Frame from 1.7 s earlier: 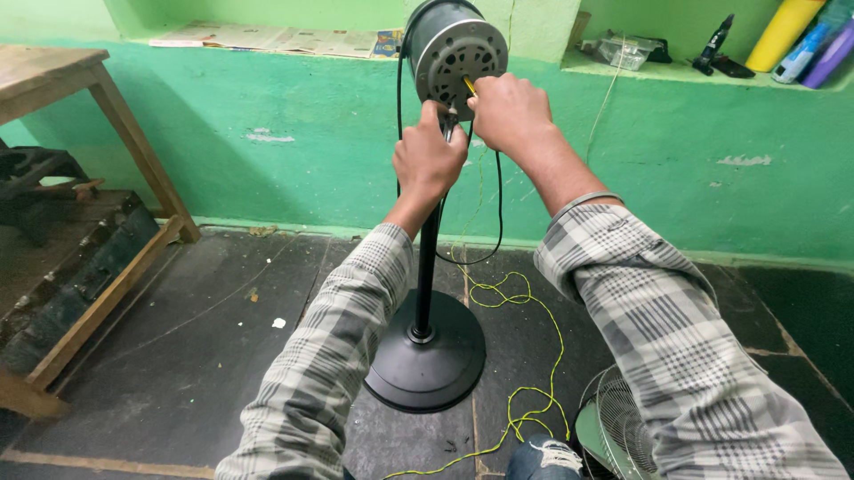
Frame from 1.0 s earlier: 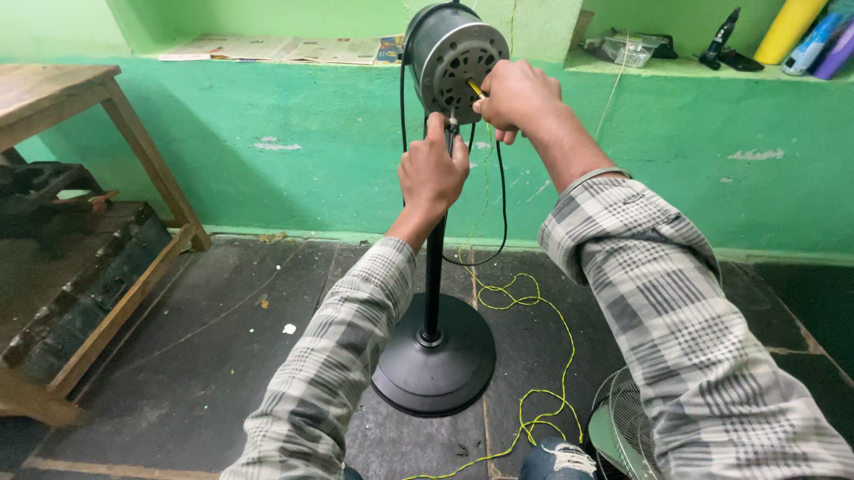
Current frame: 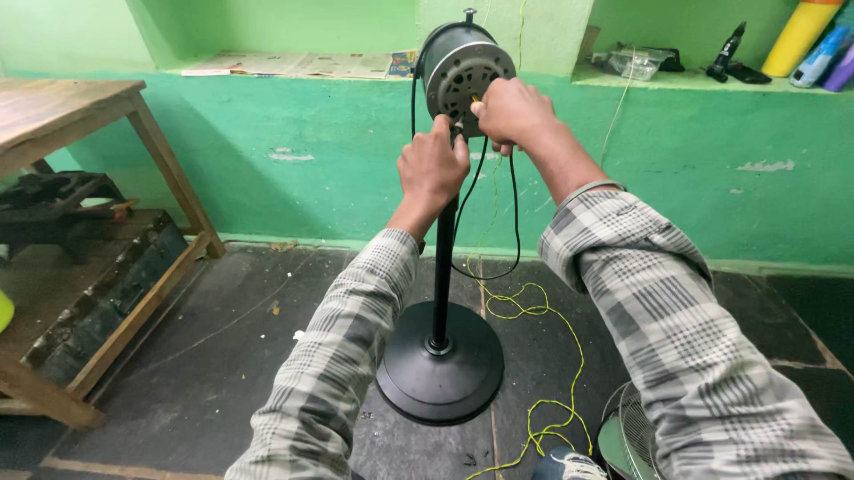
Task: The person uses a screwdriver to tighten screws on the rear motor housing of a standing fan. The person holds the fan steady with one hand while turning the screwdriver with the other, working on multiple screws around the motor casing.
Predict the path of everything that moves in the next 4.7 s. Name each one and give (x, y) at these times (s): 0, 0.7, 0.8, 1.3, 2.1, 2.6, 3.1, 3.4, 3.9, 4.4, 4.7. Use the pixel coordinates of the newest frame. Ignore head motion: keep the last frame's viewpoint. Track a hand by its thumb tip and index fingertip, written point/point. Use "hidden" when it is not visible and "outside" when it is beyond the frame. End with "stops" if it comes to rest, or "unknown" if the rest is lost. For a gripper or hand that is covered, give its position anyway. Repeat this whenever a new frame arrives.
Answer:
right hand: (475, 106)/(488, 132) (475, 101)/(476, 126) (476, 103)/(474, 127) (475, 100)/(466, 124) (476, 98)/(469, 125) (478, 102)/(474, 130) (474, 101)/(465, 102) (480, 97)/(459, 109) (483, 98)/(457, 105) stops

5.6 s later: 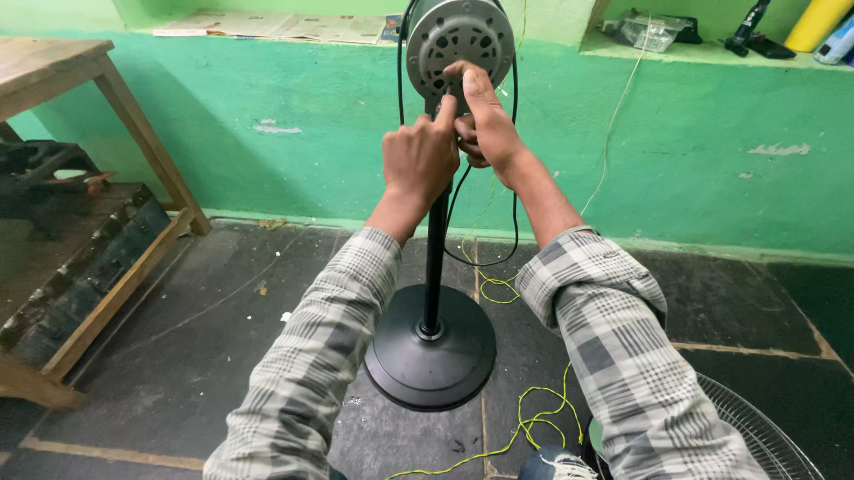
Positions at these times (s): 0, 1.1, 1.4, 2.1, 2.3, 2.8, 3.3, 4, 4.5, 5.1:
dark-handled metal screwdriver: (448, 97) (436, 107) (434, 121) (451, 114) (452, 112) (444, 115) (449, 115) (449, 108) (441, 105) (438, 109)
left hand: (446, 125)/(445, 111) (438, 111)/(431, 97) (449, 122)/(436, 102) (454, 127)/(443, 109) (452, 127)/(442, 108) (452, 123)/(437, 103) (456, 124)/(441, 104) (455, 118)/(439, 93) (455, 104)/(439, 93) (453, 106)/(440, 96)

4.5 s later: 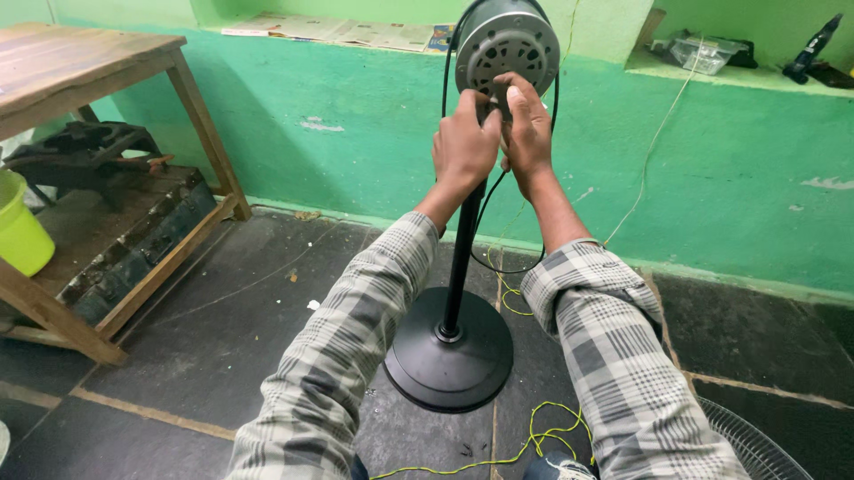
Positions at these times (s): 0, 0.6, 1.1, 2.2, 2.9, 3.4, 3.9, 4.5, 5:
dark-handled metal screwdriver: (484, 112) (480, 115) (482, 111) (484, 109) (484, 121) (478, 117) (475, 102) (473, 97) (478, 116)
left hand: (497, 111)/(483, 100) (495, 113)/(483, 103) (496, 109)/(484, 103) (497, 105)/(482, 98) (494, 119)/(484, 110) (486, 120)/(475, 105) (484, 105)/(474, 89) (474, 106)/(470, 88) (483, 127)/(473, 105)

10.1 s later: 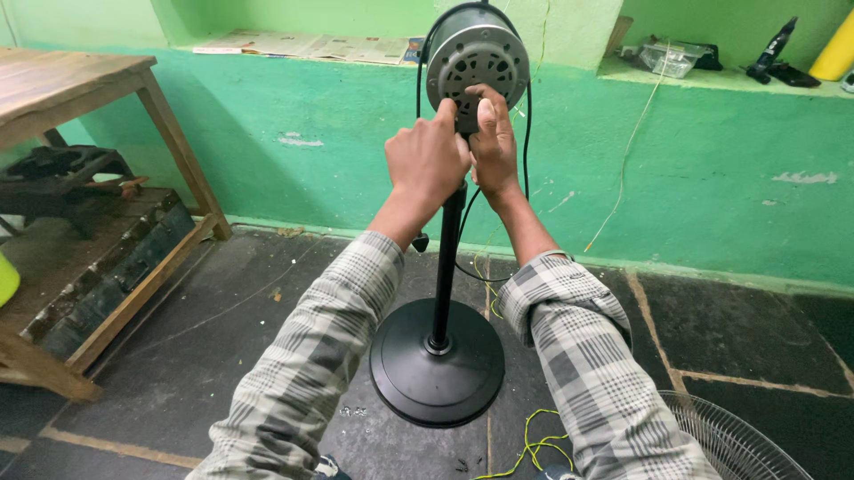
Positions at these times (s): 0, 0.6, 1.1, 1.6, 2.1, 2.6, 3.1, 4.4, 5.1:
dark-handled metal screwdriver: hidden hidden (460, 152) (453, 118) (455, 107) (456, 104) (459, 108) hidden hidden
left hand: (453, 136)/(448, 121) (455, 131)/(446, 112) (460, 166)/(456, 149) (456, 132)/(449, 111) (457, 118)/(449, 96) (457, 113)/(449, 94) (454, 114)/(448, 103) (450, 112)/(449, 101) (452, 120)/(448, 106)

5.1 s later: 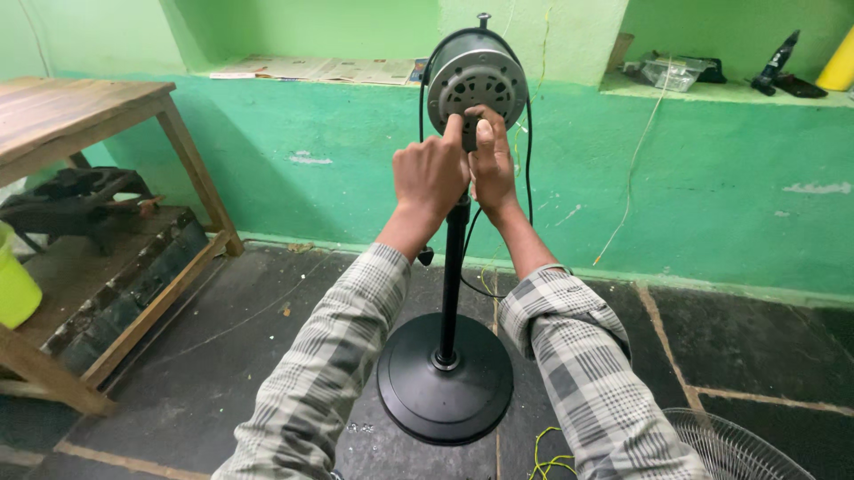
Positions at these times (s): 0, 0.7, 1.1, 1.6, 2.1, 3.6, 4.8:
left hand: (456, 146)/(452, 133) (457, 145)/(453, 128) (458, 140)/(449, 134) (455, 137)/(450, 119) (458, 138)/(451, 122) (454, 118)/(453, 98) (456, 118)/(454, 100)

